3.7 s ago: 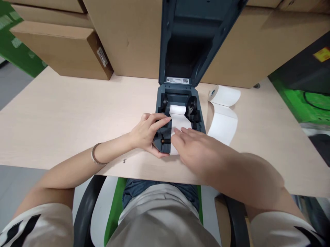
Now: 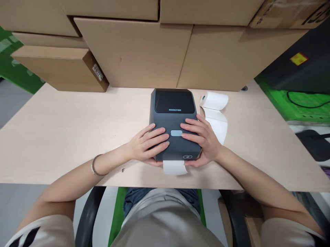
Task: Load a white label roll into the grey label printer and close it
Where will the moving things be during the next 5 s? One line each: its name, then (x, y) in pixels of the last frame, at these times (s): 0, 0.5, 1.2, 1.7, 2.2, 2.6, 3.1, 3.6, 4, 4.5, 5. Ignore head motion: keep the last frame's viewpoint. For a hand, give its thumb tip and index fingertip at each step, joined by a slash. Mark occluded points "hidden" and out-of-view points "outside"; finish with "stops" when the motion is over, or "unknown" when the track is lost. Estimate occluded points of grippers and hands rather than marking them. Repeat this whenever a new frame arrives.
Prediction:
grey label printer with hinged lid: (175, 125) (179, 122) (172, 100) stops
small white label roll: (175, 167) (175, 167) (175, 167) (170, 125) (171, 125) (211, 93) (196, 104) (195, 99) stops
large white label roll: (214, 101) (214, 101) (214, 101) (214, 101) (214, 101) (214, 101) (214, 101) (212, 99) (233, 86) (173, 112) (168, 114)
left hand: (164, 166)/(169, 146) (168, 163)/(173, 162) (168, 164)/(175, 166) (154, 167)/(166, 143) (154, 163)/(166, 128) (152, 163)/(164, 126) (152, 163)/(165, 127) (153, 162)/(166, 127) (151, 162)/(165, 128) stops
right hand: (184, 164)/(181, 136) (197, 146)/(210, 119) (209, 11)/outside (176, 94)/(177, 94) (170, 118)/(169, 121) (204, 87)/(202, 82) (194, 102)/(190, 103) (212, 106)/(207, 98) (226, 99)/(225, 82) (178, 122)/(170, 106) (173, 121)/(167, 109)

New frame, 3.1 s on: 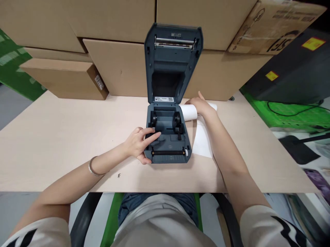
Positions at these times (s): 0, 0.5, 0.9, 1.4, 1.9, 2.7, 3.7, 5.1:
grey label printer with hinged lid: (168, 106) (168, 106) (168, 106) (168, 106) (168, 106) (168, 106) (168, 106) (171, 128)
large white label roll: (211, 108) (202, 108) (217, 97) (168, 116) (165, 119) (165, 122) (166, 122) (169, 175)
left hand: (148, 166)/(161, 132) (149, 165)/(162, 132) (148, 166)/(161, 133) (149, 165)/(159, 132) (149, 166)/(160, 134) (150, 167)/(160, 132) (156, 172)/(164, 159) (154, 168)/(159, 148)
right hand: (188, 110)/(184, 111) (204, 114)/(200, 107) (215, 107)/(213, 93) (172, 128)/(166, 113) (168, 127)/(163, 116) (160, 161)/(159, 144) (182, 124)/(191, 133) (173, 128)/(164, 96)

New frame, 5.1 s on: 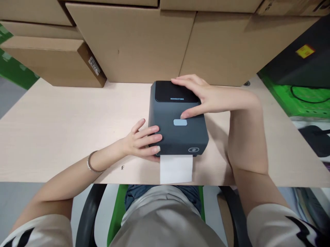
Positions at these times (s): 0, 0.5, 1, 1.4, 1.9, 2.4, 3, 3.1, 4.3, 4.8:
grey label printer with hinged lid: (178, 118) (176, 120) (176, 119) (177, 120) (176, 120) (176, 120) (174, 120) (175, 119) (177, 117) (174, 109)
left hand: (159, 160)/(163, 140) (161, 162)/(165, 149) (162, 162)/(164, 148) (161, 162)/(167, 145) (163, 163)/(171, 141) (164, 164)/(171, 145) (167, 157)/(185, 134) (169, 160)/(187, 128) unknown
right hand: (180, 118)/(169, 80) (177, 122)/(170, 83) (177, 123)/(170, 83) (176, 140)/(169, 96) (187, 150)/(174, 100) (187, 150)/(174, 105) (190, 145)/(174, 108) (189, 146)/(173, 110) (189, 148)/(168, 119) unknown

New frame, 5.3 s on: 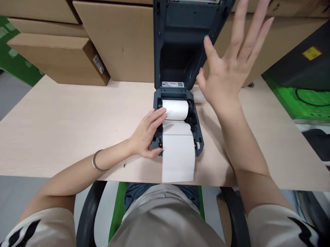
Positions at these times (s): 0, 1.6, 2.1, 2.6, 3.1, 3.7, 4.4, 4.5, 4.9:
small white label roll: (199, 96) (199, 96) (199, 96) (199, 96) (199, 96) (190, 102) (176, 112) (173, 114) (172, 113)
large white label roll: (175, 110) (198, 86) (220, 94) stops
left hand: (161, 154)/(167, 116) (158, 149)/(169, 117) (159, 146)/(174, 125) (160, 146)/(177, 122) (159, 146)/(173, 121) (159, 147)/(174, 120) (157, 148)/(163, 122) stops
right hand: (207, 56)/(204, 29) (194, 105)/(196, 76) (217, 98)/(222, 87) (214, 88)/(206, 89) (208, 87)/(206, 89) unknown

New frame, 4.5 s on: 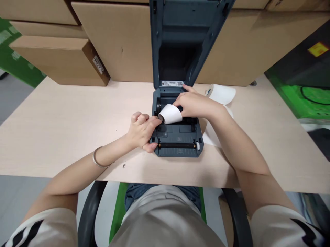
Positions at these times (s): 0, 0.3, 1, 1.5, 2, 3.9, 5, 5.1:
grey label printer with hinged lid: (175, 94) (175, 94) (175, 94) (175, 94) (175, 94) (178, 94) (178, 116) (178, 116)
small white label roll: (171, 114) (170, 113) (170, 115) (171, 117) (172, 116) (173, 116) (180, 164) (180, 164)
left hand: (156, 148)/(163, 122) (156, 148)/(164, 122) (158, 149)/(164, 121) (157, 149)/(163, 121) (157, 148)/(163, 122) (165, 159)/(168, 170) (170, 163)/(170, 160) (169, 161)/(169, 161)
right hand: (175, 115)/(176, 117) (181, 111)/(177, 114) unknown

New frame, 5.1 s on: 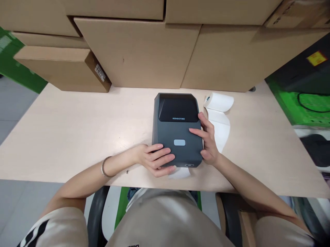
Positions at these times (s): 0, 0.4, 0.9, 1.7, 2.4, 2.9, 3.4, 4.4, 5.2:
grey label printer with hinged lid: (178, 130) (178, 131) (177, 130) (177, 131) (177, 130) (179, 131) (184, 123) (178, 106) (177, 103)
small white label roll: (180, 172) (180, 172) (180, 172) (180, 172) (180, 172) (180, 172) (180, 172) (180, 172) (174, 128)
left hand: (169, 168)/(169, 169) (170, 169)/(170, 169) (168, 173)/(176, 157) (176, 172)/(180, 155) (176, 173)/(179, 156) (167, 169)/(172, 167) (169, 167)/(176, 165) (169, 171)/(172, 168) (155, 162)/(167, 140)
right hand: (200, 152)/(189, 130) (197, 166)/(186, 152) (198, 165)/(188, 145) (190, 165)/(182, 142) (187, 163)/(180, 141) (189, 169)/(191, 152) (198, 147)/(208, 145) (190, 112)/(192, 89) (172, 123)/(172, 119)

